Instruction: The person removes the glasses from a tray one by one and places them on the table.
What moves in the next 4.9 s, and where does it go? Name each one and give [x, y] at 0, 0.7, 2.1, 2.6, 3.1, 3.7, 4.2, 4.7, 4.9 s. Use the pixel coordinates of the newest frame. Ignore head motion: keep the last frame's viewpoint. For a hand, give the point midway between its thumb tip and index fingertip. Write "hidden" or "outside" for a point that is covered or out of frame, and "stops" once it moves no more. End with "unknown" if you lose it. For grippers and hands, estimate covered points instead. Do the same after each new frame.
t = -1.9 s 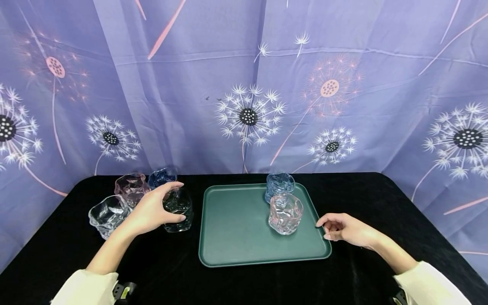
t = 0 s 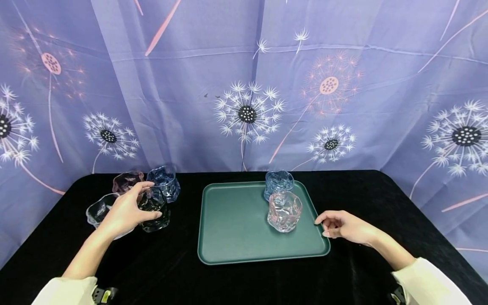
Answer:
left hand: [160, 197] [156, 194] [201, 183] [223, 188] [243, 186] [263, 184] [277, 179] [288, 177] [291, 176]

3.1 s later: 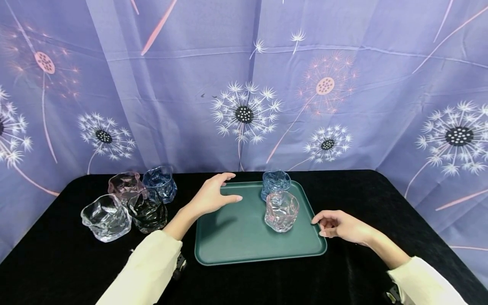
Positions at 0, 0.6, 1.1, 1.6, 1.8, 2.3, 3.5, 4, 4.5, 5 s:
blue glass: [276, 184] [276, 184] [276, 184] [276, 184] [280, 182] [280, 182] [276, 181] [265, 187] [258, 190] [247, 196]
left hand: [240, 186] [260, 184] [274, 179] [285, 177] [288, 176] [288, 176] [282, 177] [272, 178] [265, 180] [257, 186]

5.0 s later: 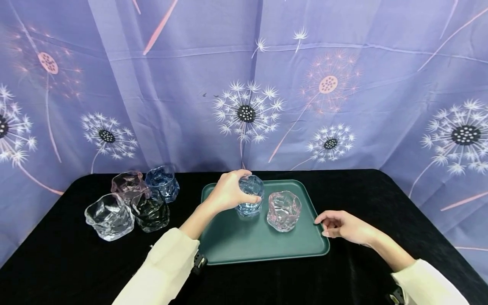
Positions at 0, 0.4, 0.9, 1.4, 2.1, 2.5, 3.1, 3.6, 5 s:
blue glass: [249, 196] [236, 201] [214, 209] [195, 218] [167, 234] [134, 248] [87, 257] stops
left hand: [259, 186] [246, 192] [223, 199] [204, 208] [177, 223] [145, 237] [95, 242] [91, 236] [123, 213]

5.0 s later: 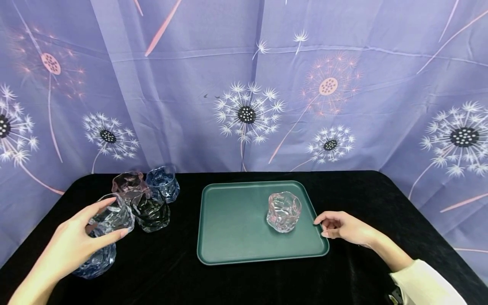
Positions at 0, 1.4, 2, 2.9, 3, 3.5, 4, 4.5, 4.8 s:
pink glass: [284, 212] [284, 212] [284, 212] [284, 212] [286, 212] [286, 213] [285, 215] [279, 222] [270, 224]
left hand: [123, 213] [242, 211] [265, 212] [295, 207] [297, 207] [298, 205] [296, 208] [290, 214] [281, 215]

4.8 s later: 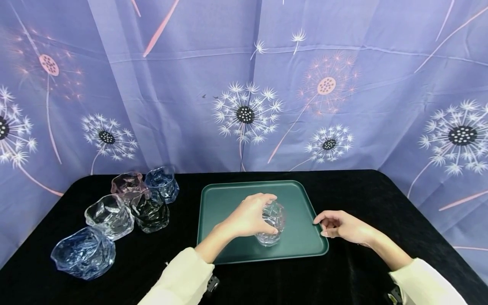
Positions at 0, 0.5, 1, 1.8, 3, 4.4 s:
pink glass: [269, 224] [247, 222] [224, 222] [183, 232] [138, 244] [134, 242]
left hand: [280, 214] [258, 214] [232, 214] [191, 223] [146, 235] [135, 221]

